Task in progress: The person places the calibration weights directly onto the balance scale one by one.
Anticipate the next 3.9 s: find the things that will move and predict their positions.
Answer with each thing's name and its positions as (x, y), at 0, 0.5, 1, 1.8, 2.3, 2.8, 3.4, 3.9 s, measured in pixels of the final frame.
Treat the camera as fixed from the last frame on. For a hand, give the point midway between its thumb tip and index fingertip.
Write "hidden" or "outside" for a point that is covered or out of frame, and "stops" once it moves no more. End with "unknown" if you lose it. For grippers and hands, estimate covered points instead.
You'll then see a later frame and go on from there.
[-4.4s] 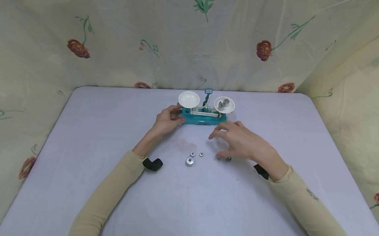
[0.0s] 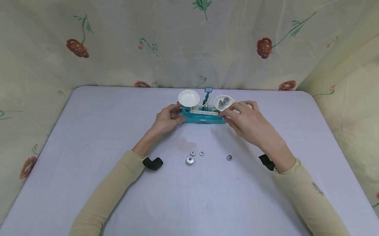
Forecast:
medium silver calibration weight: (224, 118) (228, 106) stops
right hand: (226, 120) (229, 109) (229, 108) (229, 107) (229, 107) (231, 106) (232, 102) (229, 110)

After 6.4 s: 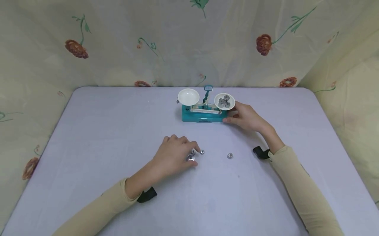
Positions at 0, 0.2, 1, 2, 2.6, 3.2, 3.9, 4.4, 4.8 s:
large silver calibration weight: (191, 158) (191, 158) (192, 160) hidden (188, 137) (184, 126) (183, 115) (184, 106) (185, 100)
left hand: (202, 155) (200, 159) (198, 159) (197, 153) (194, 136) (191, 126) (191, 115) (191, 107) (191, 102)

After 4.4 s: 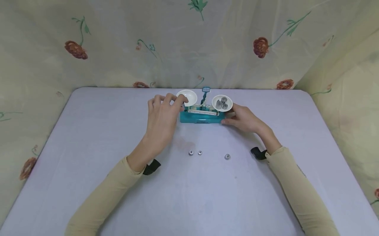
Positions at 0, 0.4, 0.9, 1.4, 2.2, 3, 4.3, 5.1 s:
large silver calibration weight: (182, 107) (183, 101) (185, 96) (185, 95) (185, 95) hidden (184, 95) (184, 95)
left hand: (189, 108) (189, 103) (192, 98) (193, 96) (192, 97) (193, 99) (200, 113) (205, 131)

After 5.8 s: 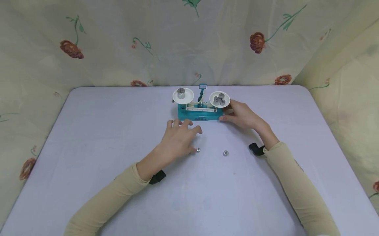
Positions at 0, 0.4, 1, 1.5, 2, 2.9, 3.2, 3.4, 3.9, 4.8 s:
small silver calibration weight: (190, 149) (190, 149) (191, 141) (193, 138) (193, 134) (194, 125) (196, 118) (195, 117) (191, 109) (183, 100)
left hand: (202, 141) (199, 142) (199, 137) (198, 138) (197, 138) (200, 125) (202, 118) (201, 116) (198, 110) (188, 102)

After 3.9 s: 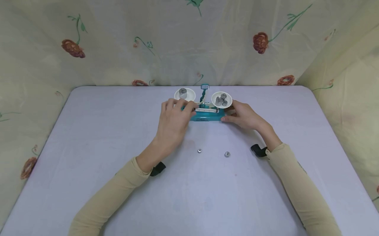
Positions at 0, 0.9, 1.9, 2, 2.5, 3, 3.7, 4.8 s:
small silver calibration weight: (193, 109) (185, 100) (184, 99) (184, 100) hidden hidden (183, 99) (183, 99)
left hand: (200, 110) (190, 103) (187, 103) (187, 103) (188, 103) (196, 108) (203, 118) (205, 131)

